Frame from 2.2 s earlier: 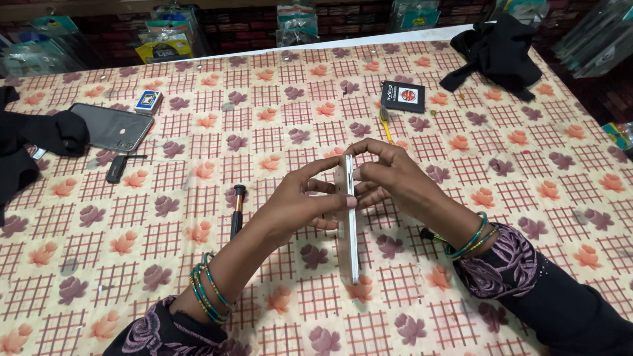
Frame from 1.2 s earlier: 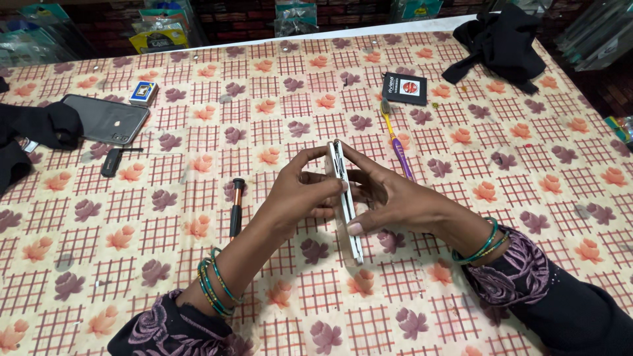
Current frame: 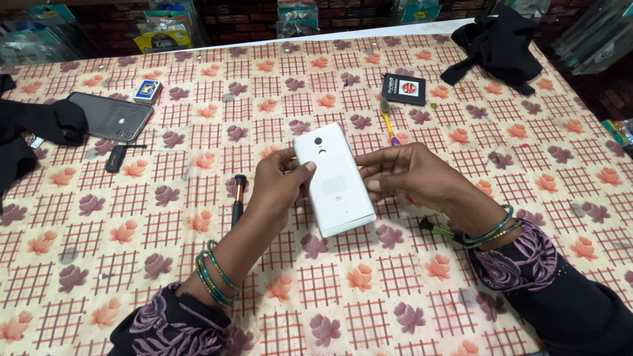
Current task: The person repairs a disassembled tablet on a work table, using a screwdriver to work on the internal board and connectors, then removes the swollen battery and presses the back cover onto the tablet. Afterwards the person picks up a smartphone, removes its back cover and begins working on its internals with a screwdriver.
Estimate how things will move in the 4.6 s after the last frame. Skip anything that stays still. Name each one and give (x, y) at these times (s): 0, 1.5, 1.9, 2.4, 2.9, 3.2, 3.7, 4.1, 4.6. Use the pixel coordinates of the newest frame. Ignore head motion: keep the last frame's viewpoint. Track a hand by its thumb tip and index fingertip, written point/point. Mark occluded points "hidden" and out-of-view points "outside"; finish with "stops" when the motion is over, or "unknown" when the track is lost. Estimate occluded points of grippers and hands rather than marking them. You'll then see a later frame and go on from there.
smartphone body with circuit board: (333, 182) (347, 191) (334, 196) (331, 205) (336, 203) (334, 195) (334, 196) (342, 196) (345, 198)
white smartphone back cover: (334, 178) (357, 186) (371, 178) (374, 186) (448, 144) (450, 154) (449, 167) stops
left hand: (314, 164)/(304, 152) (341, 173)/(324, 145) (322, 169)/(324, 157) (331, 248)/(300, 162) (337, 255)/(303, 169) (343, 247)/(302, 163) (329, 252)/(285, 175) (333, 253)/(295, 177) (340, 255)/(301, 178)
right hand: (370, 184)/(356, 162) (357, 184)/(338, 139) (381, 159)/(368, 135) (377, 171)/(371, 138) (458, 132)/(459, 91) (457, 147)/(462, 107) (416, 173)/(419, 119) (367, 248)/(349, 147) (415, 144)/(427, 91)

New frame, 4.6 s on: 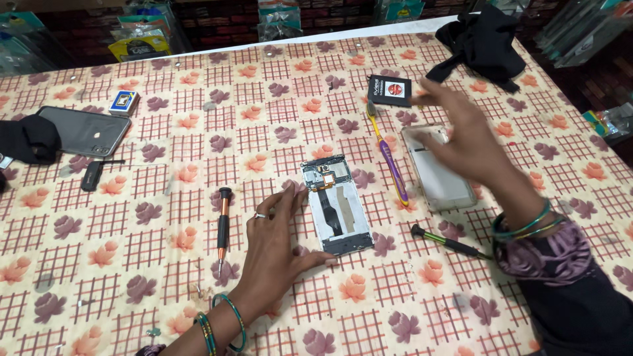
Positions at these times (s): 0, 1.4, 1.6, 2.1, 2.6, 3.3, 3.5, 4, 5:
green and black screwdriver: (453, 244) (378, 136) (375, 149) (371, 151) (369, 152) (366, 153) (367, 153) (367, 153) (343, 200)
left hand: (334, 261)/(290, 184) (335, 261)/(312, 201) (337, 269)/(299, 191) (331, 269)/(292, 186) (333, 276)/(293, 188) (332, 272)/(293, 187) (321, 249)/(282, 184) (300, 234)/(275, 187) (327, 272)/(303, 193)
right hand: (404, 145)/(414, 91) (373, 140)/(368, 129) (371, 150)/(370, 145) (365, 154)/(364, 146) (363, 156)/(363, 150) (360, 156)/(360, 151) (359, 157)/(359, 151) (360, 156)/(361, 150) (350, 217)/(347, 158)

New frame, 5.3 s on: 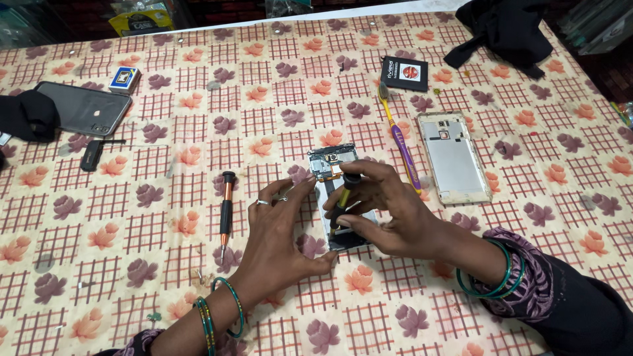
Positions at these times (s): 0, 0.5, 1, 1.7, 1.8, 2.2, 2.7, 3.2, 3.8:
green and black screwdriver: (341, 204) (341, 208) (341, 212) (336, 216) (337, 218) (337, 219) (335, 206) (336, 207) (341, 204)
left hand: (330, 260)/(310, 182) (330, 261)/(308, 182) (330, 261)/(309, 180) (328, 261)/(309, 182) (329, 262)/(309, 181) (328, 264)/(314, 185) (333, 262)/(322, 197) (325, 259)/(321, 205) (315, 241)/(321, 228)
right hand: (344, 222)/(345, 165) (344, 225)/(345, 174) (342, 231)/(341, 185) (338, 233)/(323, 201) (341, 244)/(328, 205) (337, 242)/(331, 196) (337, 225)/(333, 186) (332, 229)/(335, 182) (333, 224)/(335, 175)

